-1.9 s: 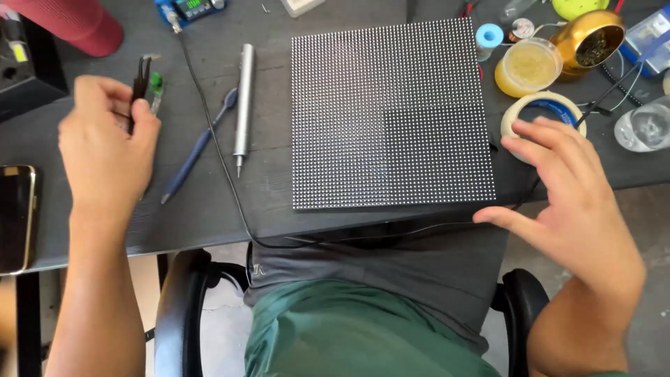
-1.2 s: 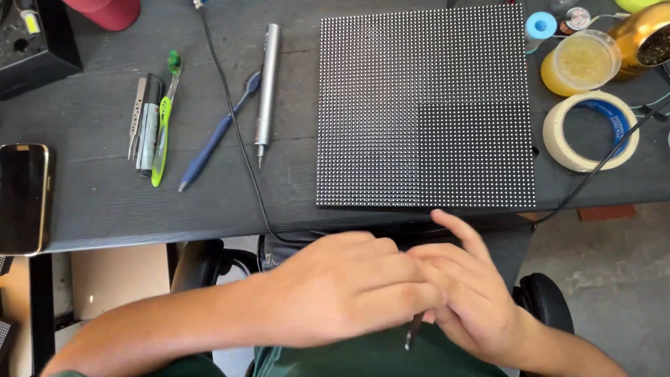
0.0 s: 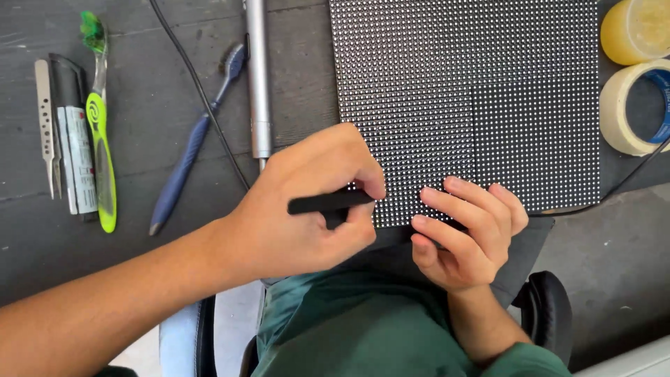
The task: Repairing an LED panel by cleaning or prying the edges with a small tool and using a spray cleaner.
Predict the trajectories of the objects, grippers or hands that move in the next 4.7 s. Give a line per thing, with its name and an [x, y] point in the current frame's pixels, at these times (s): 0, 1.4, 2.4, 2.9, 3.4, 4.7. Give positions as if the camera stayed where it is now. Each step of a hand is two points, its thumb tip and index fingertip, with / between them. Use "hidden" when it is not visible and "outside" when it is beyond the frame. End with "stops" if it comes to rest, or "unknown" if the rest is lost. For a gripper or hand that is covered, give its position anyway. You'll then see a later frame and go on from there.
black tweezers: [335, 201] [321, 218] stops
left hand: [354, 195]/[372, 198] [354, 203]/[360, 204] [360, 201]/[358, 203] [362, 201]/[361, 203] [361, 200]/[361, 201] [353, 206]/[362, 208]
right hand: [425, 240]/[418, 217] [379, 214]/[402, 180] stops

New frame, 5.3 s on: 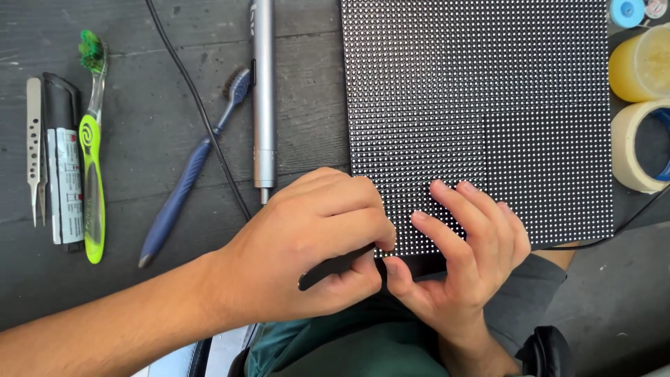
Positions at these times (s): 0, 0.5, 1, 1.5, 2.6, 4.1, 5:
left hand: [372, 246]/[377, 252] [374, 246]/[380, 254] [373, 245]/[388, 256] [374, 246]/[391, 256] [383, 240]/[390, 251] stops

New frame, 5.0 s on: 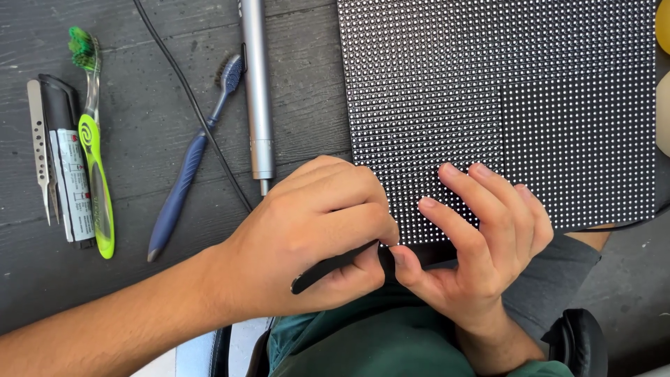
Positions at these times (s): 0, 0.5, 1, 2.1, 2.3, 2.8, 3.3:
left hand: [377, 233]/[383, 245] [376, 229]/[383, 243] [361, 230]/[381, 232] [365, 230]/[373, 241] stops

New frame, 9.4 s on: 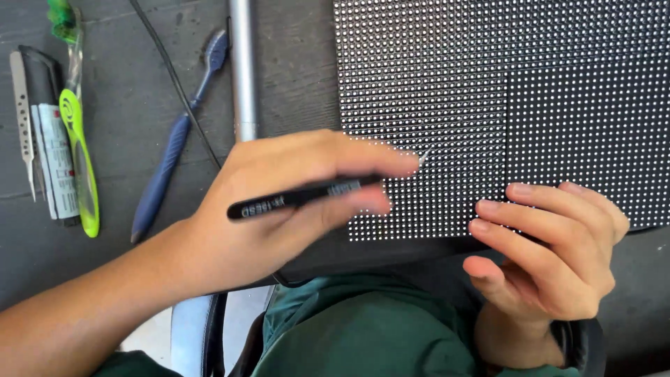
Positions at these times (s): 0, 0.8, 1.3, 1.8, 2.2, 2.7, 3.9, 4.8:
black tweezers: [319, 192] [322, 181] [327, 227] [330, 234] [329, 234] [328, 226] [332, 220] [333, 217]
left hand: [380, 207]/[403, 165] [370, 191]/[379, 179] [366, 210]/[378, 211] [369, 212]/[382, 216] [362, 211]/[382, 223] [358, 207]/[382, 218] stops
right hand: [480, 269]/[476, 227] [480, 252]/[472, 217] stops

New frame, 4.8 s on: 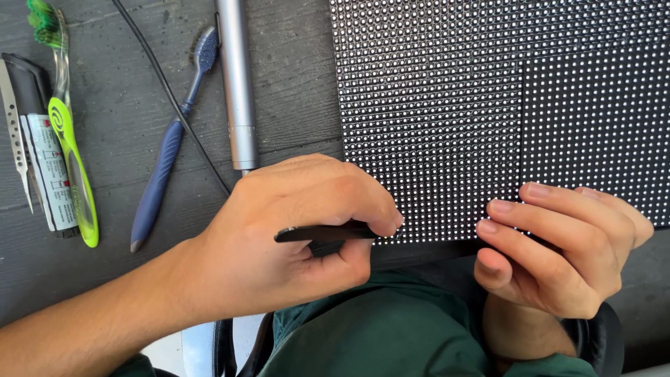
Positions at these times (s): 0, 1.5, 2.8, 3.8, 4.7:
black tweezers: [329, 232] [327, 235] [328, 236] [325, 252] [324, 251]
left hand: [355, 223]/[382, 232] [353, 225]/[381, 237] [356, 225]/[379, 234] [347, 224]/[377, 244] [346, 225]/[376, 245]

